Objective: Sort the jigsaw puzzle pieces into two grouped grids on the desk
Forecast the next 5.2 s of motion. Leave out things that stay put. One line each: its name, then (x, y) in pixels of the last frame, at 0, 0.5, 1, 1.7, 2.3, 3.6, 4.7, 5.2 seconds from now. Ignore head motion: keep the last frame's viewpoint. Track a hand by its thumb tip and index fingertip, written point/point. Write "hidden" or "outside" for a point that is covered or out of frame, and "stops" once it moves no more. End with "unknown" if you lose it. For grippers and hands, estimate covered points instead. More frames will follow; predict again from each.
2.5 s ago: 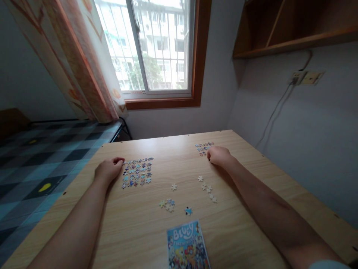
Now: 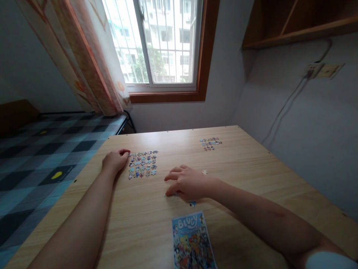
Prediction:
pale green puzzle piece: (168, 195) hidden hidden (218, 148) stops
blue and black puzzle piece: (192, 203) (192, 203) (192, 203) (192, 203) (192, 203) (192, 203) (192, 203) (192, 165)
right hand: (174, 194)/(166, 197) (188, 165)/(182, 164) (202, 162)/(201, 164) (219, 149)/(218, 149) (221, 147)/(218, 144) (219, 150)/(215, 148) (195, 193)/(194, 195) (196, 166)/(193, 165)

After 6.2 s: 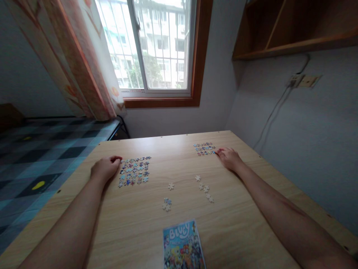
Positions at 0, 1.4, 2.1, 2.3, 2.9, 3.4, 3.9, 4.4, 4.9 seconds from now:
light blue puzzle piece: (168, 202) (168, 202) (201, 161) (213, 158) (219, 153) stops
right hand: (218, 151)/(217, 152) (178, 203)/(170, 196) (201, 159)/(199, 162) (212, 156)/(212, 160) (221, 154)/(216, 152) (219, 154)/(216, 152) (219, 153)/(216, 151) (216, 152)/(213, 148) (175, 202)/(167, 191)

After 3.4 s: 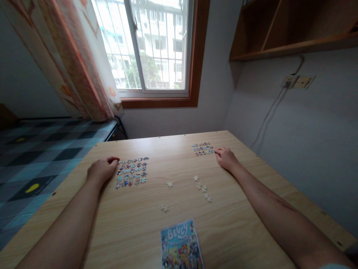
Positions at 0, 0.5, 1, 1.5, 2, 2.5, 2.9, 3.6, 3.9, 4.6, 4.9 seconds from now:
cream-backed dark blue puzzle piece: (170, 184) (170, 184) (170, 184) (167, 184) (175, 183) (179, 176) (187, 170) (199, 162) (200, 159) stops
right hand: (217, 154)/(214, 152) (217, 153)/(214, 151) (214, 152)/(211, 148) (174, 202)/(165, 192) (177, 191)/(175, 191) (180, 184)/(177, 185) (187, 175)/(184, 172) (202, 163)/(200, 165) (203, 159)/(202, 160) (201, 159)/(200, 159) (202, 158)/(199, 158)

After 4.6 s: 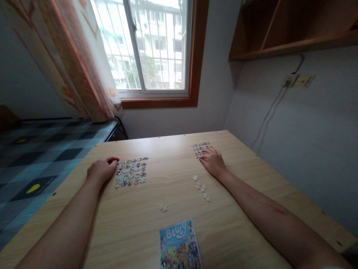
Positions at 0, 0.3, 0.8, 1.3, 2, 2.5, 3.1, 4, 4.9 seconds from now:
cream-backed puzzle piece: (195, 178) (195, 178) (195, 178) (195, 178) (199, 176) (207, 158) (204, 159) stops
right hand: (200, 159)/(199, 159) (201, 158)/(198, 157) (201, 158)/(198, 156) (199, 159)/(197, 159) (200, 174)/(200, 174) (207, 159)/(206, 161) (206, 159)/(205, 160) stops

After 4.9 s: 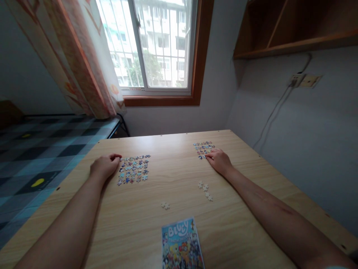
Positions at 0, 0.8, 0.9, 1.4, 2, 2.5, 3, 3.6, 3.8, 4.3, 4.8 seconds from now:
cream-backed puzzle piece: (201, 185) (201, 185) (201, 185) (201, 185) (198, 185) (212, 157) (210, 157) stops
right hand: (207, 156)/(205, 158) (208, 153)/(206, 154) (207, 155)/(204, 155) (200, 185)/(202, 180) (198, 185)/(200, 183) (213, 159)/(213, 159) (213, 158)/(211, 158) (211, 157)/(209, 156) stops

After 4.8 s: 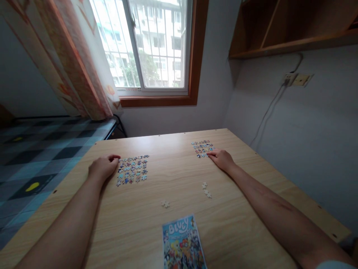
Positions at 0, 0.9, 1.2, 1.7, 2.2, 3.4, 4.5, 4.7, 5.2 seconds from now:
cream-backed puzzle piece: (205, 185) (203, 186) (203, 183) (201, 186) (201, 184) (211, 154) stops
cream-backed puzzle piece: (208, 194) (208, 194) (208, 194) (208, 194) (208, 194) (208, 194) (205, 190) (205, 189) (215, 153)
right hand: (209, 155)/(207, 155) (205, 187)/(206, 182) (205, 183)/(203, 181) (204, 184)/(203, 183) (203, 186)/(201, 185) (212, 155)/(210, 155) (212, 197)/(204, 191) (212, 195)/(206, 191) (216, 154)/(214, 155)

